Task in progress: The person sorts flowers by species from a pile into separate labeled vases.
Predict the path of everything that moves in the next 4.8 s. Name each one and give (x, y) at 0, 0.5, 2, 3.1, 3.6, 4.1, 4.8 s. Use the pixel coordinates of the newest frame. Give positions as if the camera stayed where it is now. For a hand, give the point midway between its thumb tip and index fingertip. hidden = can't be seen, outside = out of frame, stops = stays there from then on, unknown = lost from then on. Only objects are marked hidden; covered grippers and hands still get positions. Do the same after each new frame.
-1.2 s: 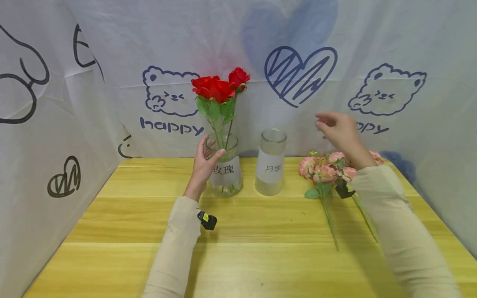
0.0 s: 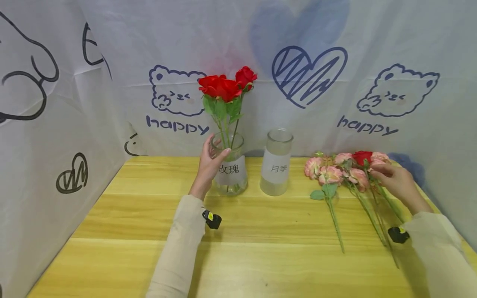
red rose: (362, 159) (362, 159) (371, 144) (396, 136) (399, 139) (396, 132) (388, 109)
right hand: (362, 168) (366, 186) (368, 187) (346, 171) (342, 168) (337, 159) (324, 141)

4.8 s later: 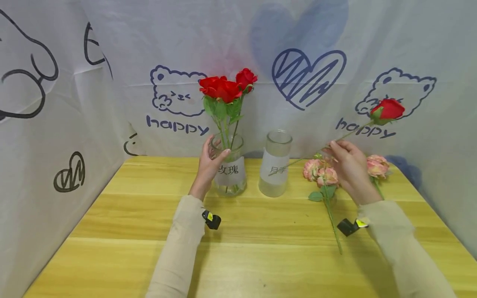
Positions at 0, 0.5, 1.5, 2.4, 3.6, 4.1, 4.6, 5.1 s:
red rose: (386, 112) (382, 100) (359, 84) (321, 84) (214, 72) (188, 115) stops
right hand: (323, 143) (315, 129) (292, 114) (267, 117) (226, 125) (227, 129) (230, 129) (239, 126)

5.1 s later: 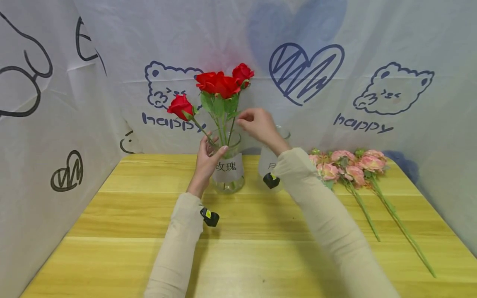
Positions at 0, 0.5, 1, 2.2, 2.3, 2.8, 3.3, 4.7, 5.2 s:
left hand: (218, 139) (218, 140) (212, 140) (197, 161) (206, 162) (252, 161) (259, 157) (270, 154) (270, 155)
right hand: (236, 123) (265, 115) (298, 127) (330, 161) (329, 164) (326, 175) (320, 183) (321, 196) (322, 189)

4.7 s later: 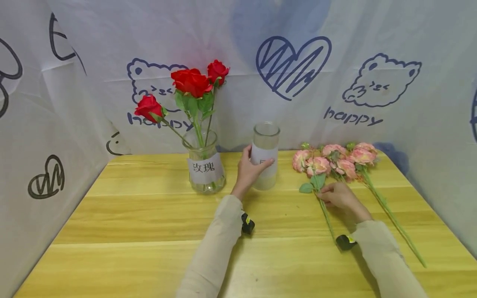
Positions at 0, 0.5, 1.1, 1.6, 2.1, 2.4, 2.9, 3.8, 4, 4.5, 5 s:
pink flower sprig: (315, 170) (317, 161) (338, 145) (350, 138) (360, 118) (360, 103) (352, 94) (320, 68) (302, 65) (275, 72) (276, 79)
right hand: (314, 192) (314, 185) (318, 169) (321, 155) (324, 132) (319, 119) (308, 107) (287, 101) (279, 104) (267, 113) (271, 117)

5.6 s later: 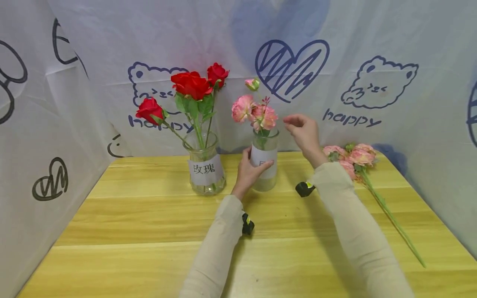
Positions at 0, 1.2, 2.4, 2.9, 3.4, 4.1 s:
pink flower sprig: (341, 163) (341, 163) (337, 165) (341, 153) (345, 144) (347, 130)
right hand: (281, 124) (331, 163) (338, 186) (340, 177) (338, 168) (328, 156)

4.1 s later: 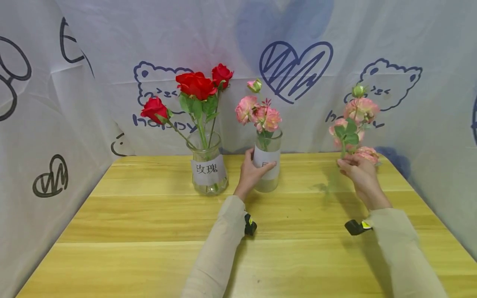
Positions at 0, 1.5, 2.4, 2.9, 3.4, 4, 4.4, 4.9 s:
pink flower sprig: (350, 132) (361, 98) (322, 75) (290, 75) (290, 84) (287, 113) stops
right hand: (331, 157) (314, 113) (290, 108) (277, 110) (275, 118) (294, 147) (324, 154) (354, 168)

